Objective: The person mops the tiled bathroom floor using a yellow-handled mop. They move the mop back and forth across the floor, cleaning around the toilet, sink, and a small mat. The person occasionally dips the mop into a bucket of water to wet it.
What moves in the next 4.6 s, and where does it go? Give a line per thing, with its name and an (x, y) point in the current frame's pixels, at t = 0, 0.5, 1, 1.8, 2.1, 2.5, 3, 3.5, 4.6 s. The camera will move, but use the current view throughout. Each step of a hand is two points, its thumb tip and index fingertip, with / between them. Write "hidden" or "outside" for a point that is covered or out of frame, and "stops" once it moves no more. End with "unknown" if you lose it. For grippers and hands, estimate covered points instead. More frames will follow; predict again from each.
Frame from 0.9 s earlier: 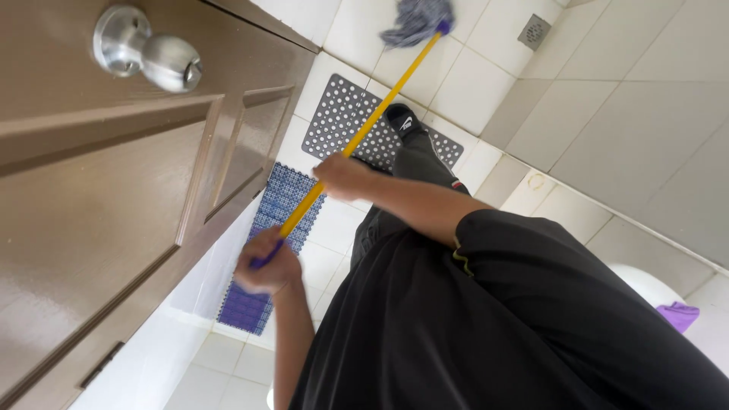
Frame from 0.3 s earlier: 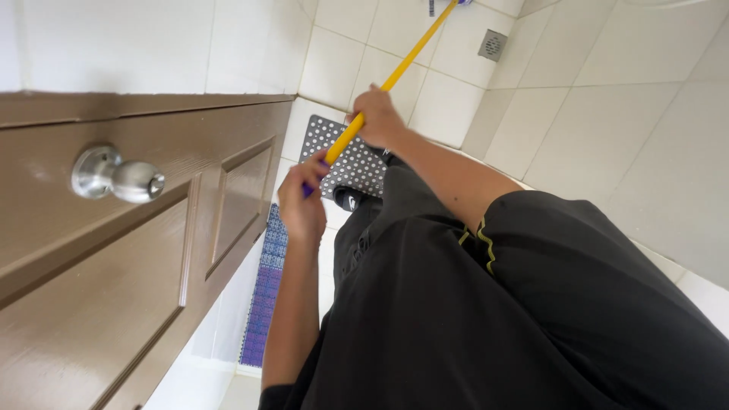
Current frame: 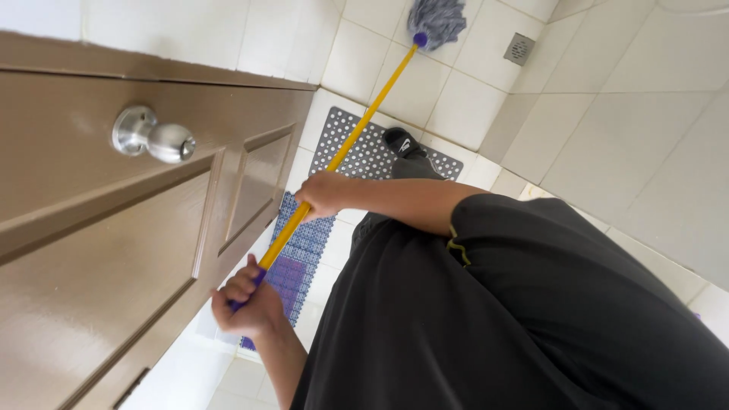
yellow-handled mop: (353, 137) (385, 119) (417, 87) (361, 159) (407, 76) (352, 141) (331, 188) (376, 84) (387, 133)
left hand: (221, 286)/(245, 295) (280, 204)/(295, 214) (318, 161)/(352, 174) (295, 296)/(310, 299) (363, 177)/(376, 188) (287, 285)/(307, 291) (282, 364)/(306, 357) (373, 198)/(381, 201) (303, 249)/(318, 257)
right hand: (307, 219)/(313, 206) (363, 161)/(354, 159) (384, 111)/(394, 110) (346, 214)/(342, 210) (385, 112)/(392, 107) (330, 189)/(335, 184) (326, 260)/(328, 252) (367, 130)/(375, 118) (361, 181)/(356, 177)

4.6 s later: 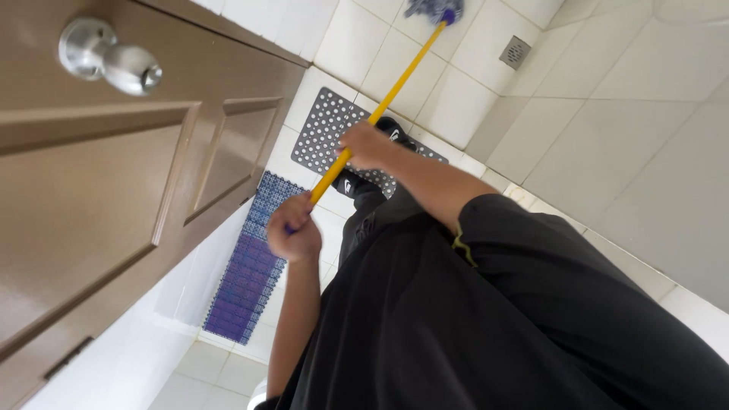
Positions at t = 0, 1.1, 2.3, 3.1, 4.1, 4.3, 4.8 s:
yellow-handled mop: (382, 108) (326, 85) (302, 148) (441, 36) (442, 85) (377, 75) (274, 165)
left hand: (281, 217)/(297, 228) (323, 241)/(320, 251) (260, 316)/(270, 316) (460, 184)/(449, 179) (390, 194)/(381, 191) (329, 190)/(324, 191) (176, 342)/(205, 338)
right hand: (349, 160)/(344, 155) (311, 131)/(324, 129) (302, 214)/(293, 209) (411, 95)/(427, 99) (399, 103)/(405, 109) (339, 106)/(349, 110) (241, 252)/(263, 240)

